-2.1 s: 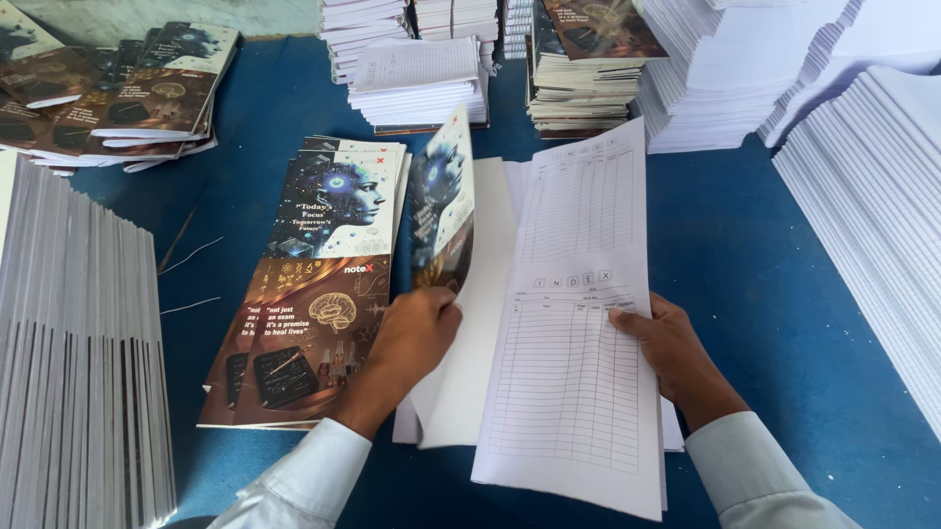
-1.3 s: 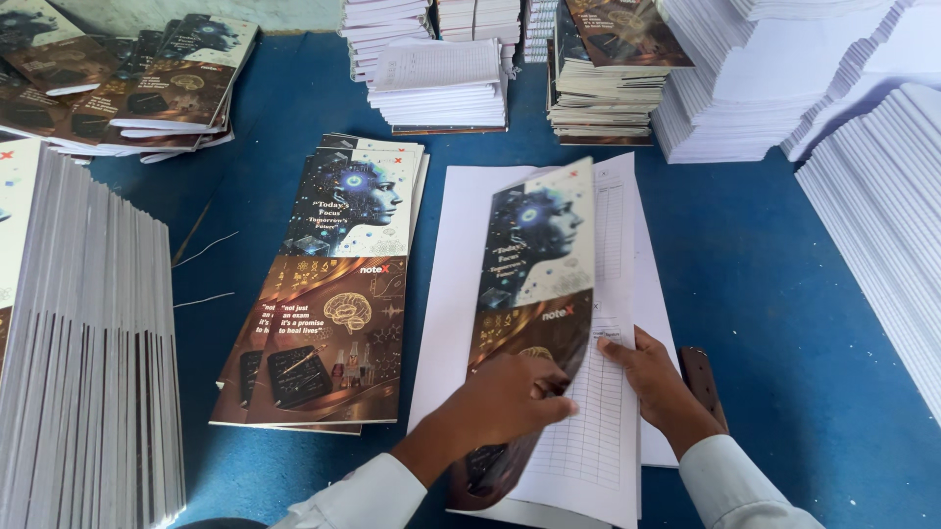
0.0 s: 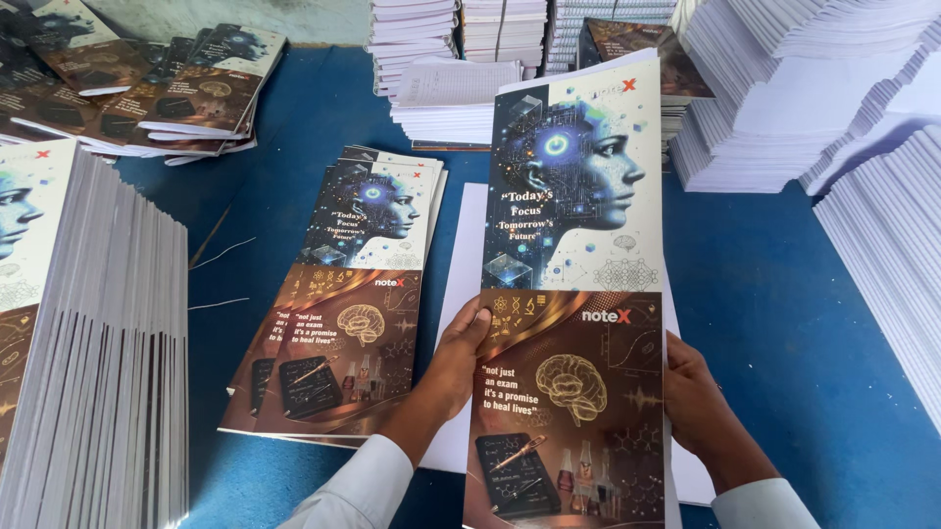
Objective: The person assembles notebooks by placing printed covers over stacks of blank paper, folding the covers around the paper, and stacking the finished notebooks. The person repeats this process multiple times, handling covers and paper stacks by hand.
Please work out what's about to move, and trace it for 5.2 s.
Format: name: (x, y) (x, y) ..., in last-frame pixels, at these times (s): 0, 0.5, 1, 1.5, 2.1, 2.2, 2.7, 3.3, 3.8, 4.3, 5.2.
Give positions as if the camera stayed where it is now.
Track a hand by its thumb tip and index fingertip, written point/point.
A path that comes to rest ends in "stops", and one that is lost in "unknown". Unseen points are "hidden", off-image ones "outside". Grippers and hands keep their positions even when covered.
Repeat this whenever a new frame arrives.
notebook with printed noteX cover: (573, 301) (573, 295) (573, 296) (574, 293) (574, 291) (574, 289) (561, 296) (534, 347) (533, 348) (537, 350) (515, 310)
left hand: (484, 309)/(505, 297) (480, 304)/(502, 292) (480, 303)/(503, 291) (482, 304)/(506, 295) (492, 310)/(506, 299) (492, 310)/(507, 298) (512, 332)/(506, 308) (492, 364)/(488, 347) (492, 360)/(491, 344) (496, 362)/(490, 347) (475, 370)/(465, 339)
right hand: (632, 355)/(618, 337) (630, 364)/(618, 335) (632, 364)/(618, 340) (625, 364)/(614, 354) (630, 365)/(622, 357) (627, 364)/(621, 360) (609, 371)/(600, 337) (616, 361)/(596, 386) (576, 396)/(581, 408) (577, 396)/(574, 406) (569, 356)/(562, 356)

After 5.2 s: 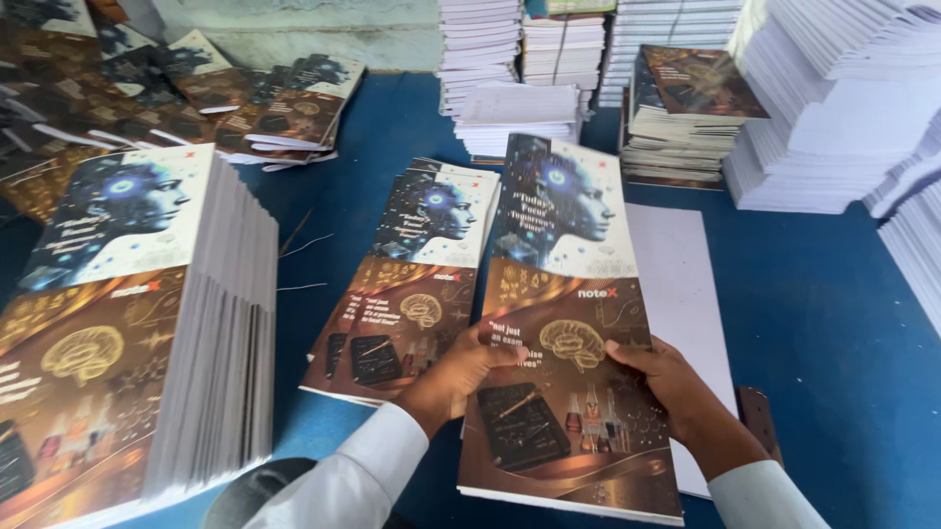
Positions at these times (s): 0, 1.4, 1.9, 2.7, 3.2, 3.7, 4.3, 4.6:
notebook with printed noteX cover: (563, 301) (46, 263) (60, 303) (91, 303) (106, 303) (84, 298) stops
left hand: (525, 351)/(516, 328) outside outside/(17, 353) (32, 371)/(15, 358) (50, 378)/(41, 339) (111, 302)/(112, 286) (500, 357)/(500, 336) (517, 388)/(512, 355)
right hand: (612, 343)/(605, 347) (606, 353)/(601, 366) (614, 359)/(605, 365) (609, 364)/(603, 373) (597, 363)/(597, 376) (592, 370)/(594, 377) (590, 382)/(591, 383) (588, 386)/(590, 387)

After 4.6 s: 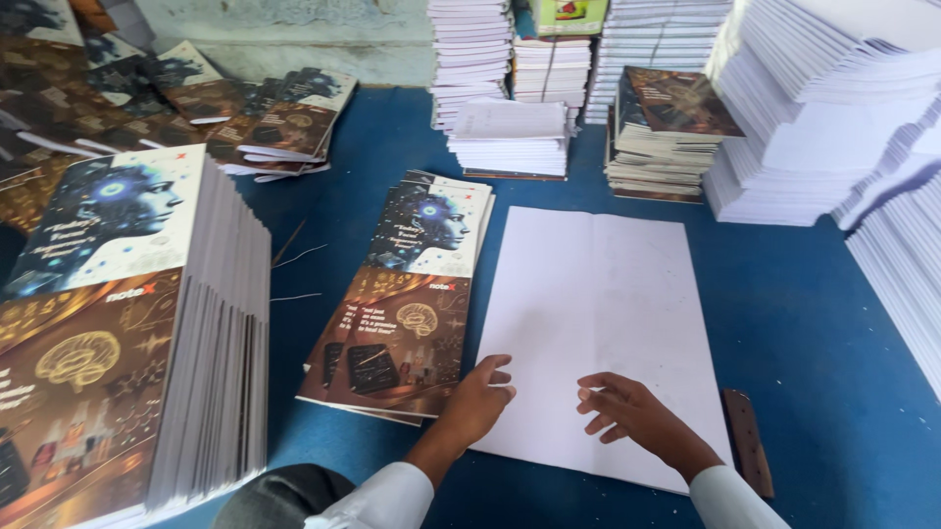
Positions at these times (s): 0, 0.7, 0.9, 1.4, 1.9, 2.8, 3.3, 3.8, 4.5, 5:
large stack of folded ruled paper: (909, 272) (909, 272) (909, 272) (909, 272) (909, 272) (909, 272) (909, 272) (909, 272) outside outside
left hand: (511, 388)/(506, 357) (527, 399)/(521, 371) (536, 407)/(529, 377) (547, 419)/(535, 393) (607, 455)/(599, 425) (820, 502)/(813, 478) (892, 501)/(876, 481) outside outside outside
right hand: (580, 387)/(582, 388) (726, 322)/(709, 308) (816, 332)/(797, 313) outside outside outside outside outside outside outside

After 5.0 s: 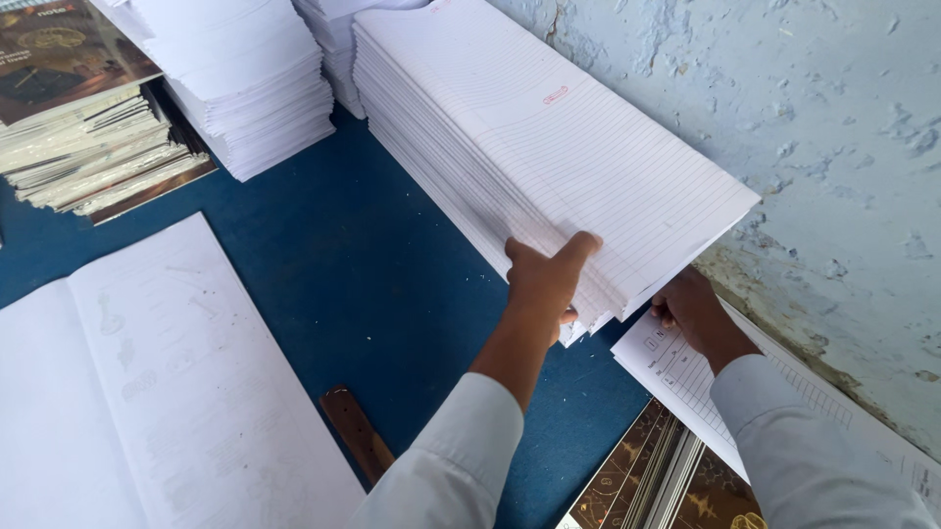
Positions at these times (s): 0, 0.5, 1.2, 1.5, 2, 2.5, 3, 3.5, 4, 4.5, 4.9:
large stack of folded ruled paper: (541, 154) (544, 157) (521, 171) (511, 184) (500, 196) (495, 206) (490, 198) (485, 224) (459, 268) (404, 324) outside
left hand: (598, 247)/(513, 252) (599, 247)/(511, 252) (560, 274)/(478, 269) (532, 289)/(465, 277) (476, 308)/(431, 287) (471, 310)/(424, 279) (475, 302)/(421, 256) (450, 333)/(412, 282) (407, 388)/(384, 318) (386, 409)/(361, 338) (388, 415)/(350, 375)
right hand: (660, 294)/(656, 293) (667, 244)/(672, 226) (662, 232)/(639, 242) (659, 254)/(632, 264) (631, 274)/(608, 285) (586, 279)/(583, 254) (597, 247)/(580, 233) (568, 311)/(564, 300) (568, 364)/(570, 350) (567, 384)/(574, 359) (562, 281)/(568, 291)

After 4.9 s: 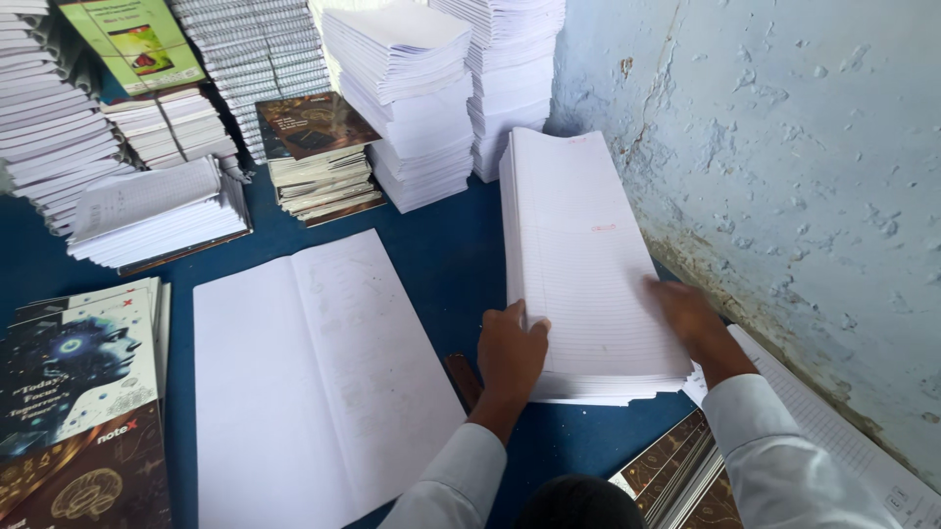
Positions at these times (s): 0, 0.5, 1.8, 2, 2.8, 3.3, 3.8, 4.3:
folded bundle of ruled pages: (594, 247) (580, 260) (658, 216) (656, 228) (615, 279) (596, 280) (524, 254) (404, 298)
left hand: (544, 325)/(517, 307) (533, 318)/(517, 311) (666, 275)/(644, 264) (673, 274)/(650, 265) (552, 340)/(532, 329) (516, 344)/(508, 339) (336, 413)/(335, 409) (242, 463)/(234, 457)
right hand: (648, 282)/(649, 296) (617, 309)/(647, 299) (639, 299)/(652, 292) (650, 297)/(656, 296) (650, 301)/(641, 309) (631, 292)/(632, 275) (547, 283)/(545, 261) (419, 320)/(422, 301)

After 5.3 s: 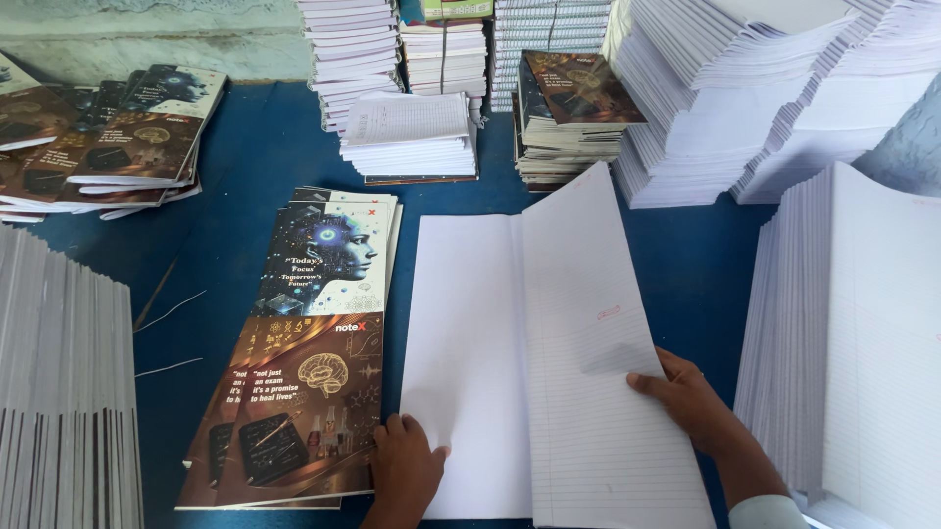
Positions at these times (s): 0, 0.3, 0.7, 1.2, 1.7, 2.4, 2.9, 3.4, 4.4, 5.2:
folded bundle of ruled pages: (595, 341) (591, 341) (588, 346) (587, 351) stops
left hand: (448, 453)/(404, 423) (448, 454)/(402, 422) (448, 454)/(405, 421) (456, 466)/(415, 410) (451, 434)/(415, 389) (412, 423)/(397, 426) (405, 415)/(400, 416) (404, 411)/(400, 405) (413, 394)/(411, 395) (465, 385)/(470, 385)
right hand: (627, 375)/(631, 357) (621, 377)/(626, 357) (617, 383)/(624, 360) (622, 387)/(632, 366) (618, 382)/(625, 364) (613, 388)/(618, 369) (616, 384)/(623, 365) (616, 382)/(622, 359) (613, 383)/(620, 360) (612, 389)/(618, 370)

